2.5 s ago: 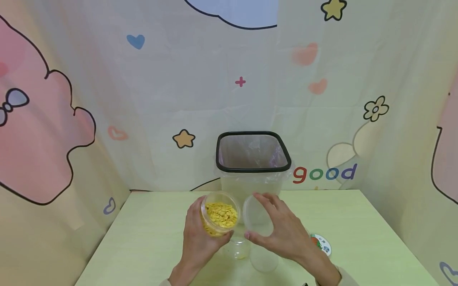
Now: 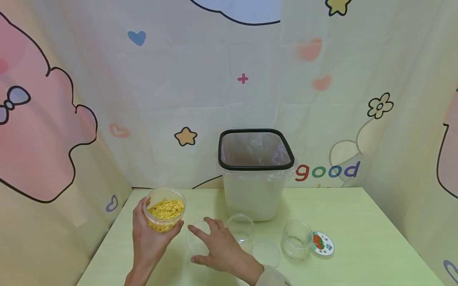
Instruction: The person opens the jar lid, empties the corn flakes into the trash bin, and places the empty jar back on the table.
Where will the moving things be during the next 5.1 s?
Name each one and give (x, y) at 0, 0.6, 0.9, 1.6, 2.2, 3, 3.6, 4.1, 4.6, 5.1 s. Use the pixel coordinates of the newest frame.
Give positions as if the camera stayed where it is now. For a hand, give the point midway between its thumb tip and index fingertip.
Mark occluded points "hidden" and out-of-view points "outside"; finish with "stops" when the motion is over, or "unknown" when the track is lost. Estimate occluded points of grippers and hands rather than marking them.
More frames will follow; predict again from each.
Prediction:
clear plastic corn flakes jar: (165, 211) (165, 211) (166, 212) (168, 212) (168, 213) (168, 211) (168, 210) (173, 208) (180, 201) (189, 193)
translucent round jar lid: (200, 242) (200, 244) (201, 245) (208, 249) (214, 251) stops
left hand: (170, 206) (171, 207) (172, 207) (174, 208) (174, 208) (174, 207) (174, 205) (179, 202) (186, 197) (193, 191)
right hand: (194, 236) (193, 240) (195, 240) (202, 243) (208, 246) (197, 240) (199, 236) (208, 231) (224, 221) (245, 205)

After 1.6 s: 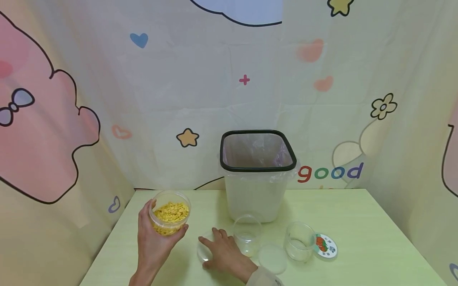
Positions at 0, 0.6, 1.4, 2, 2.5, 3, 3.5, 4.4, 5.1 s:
clear plastic corn flakes jar: (170, 214) (170, 214) (170, 213) (170, 211) (174, 209) (182, 202) (190, 195) (201, 175) (211, 158)
left hand: (175, 209) (176, 210) (176, 208) (176, 206) (181, 204) (188, 199) (195, 192) (205, 173) (215, 158)
right hand: (204, 245) (210, 247) (199, 242) (201, 237) (210, 233) (226, 223) (247, 206) (278, 169) (280, 153)

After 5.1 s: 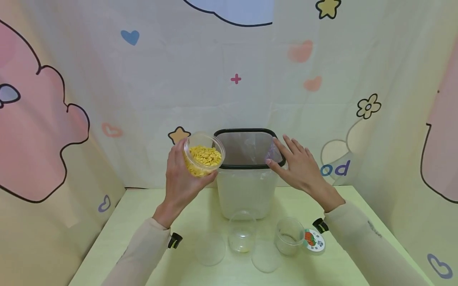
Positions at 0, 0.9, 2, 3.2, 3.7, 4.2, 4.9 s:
clear plastic corn flakes jar: (203, 156) (208, 144) (215, 134) (223, 129) (225, 131) stops
left hand: (206, 155) (212, 143) (217, 135) (226, 130) (229, 132) stops
right hand: (270, 150) (277, 143) stops

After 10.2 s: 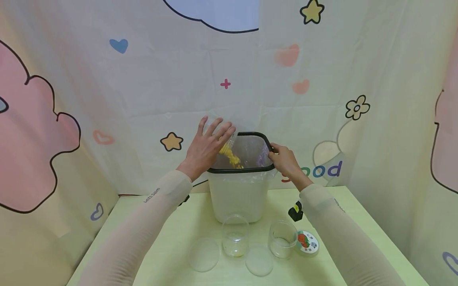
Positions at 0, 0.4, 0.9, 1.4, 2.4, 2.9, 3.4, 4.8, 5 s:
clear plastic corn flakes jar: (220, 135) (222, 136) (223, 136) (224, 136) (225, 137) (226, 138) (226, 139) (230, 136) (228, 134)
left hand: (226, 139) (227, 141) (227, 142) (228, 144) (228, 149) (227, 151) (227, 153) (232, 146) (231, 144)

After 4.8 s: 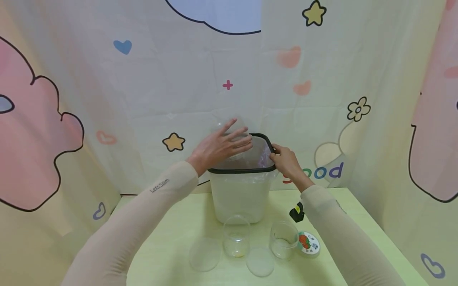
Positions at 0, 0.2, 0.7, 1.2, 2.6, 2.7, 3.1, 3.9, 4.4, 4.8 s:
clear plastic corn flakes jar: (232, 137) (230, 135) (222, 132) (214, 132) (206, 144) (205, 145) (202, 150) (196, 167) (192, 177) (191, 186)
left hand: (234, 147) (233, 144) (227, 140) (219, 137) (205, 144) (204, 145) (201, 150) (196, 166) (192, 177) (191, 185)
right hand: (270, 148) (270, 147) (270, 148) (269, 148) (268, 147) (267, 147) (265, 148) (259, 162) (257, 175) (255, 187)

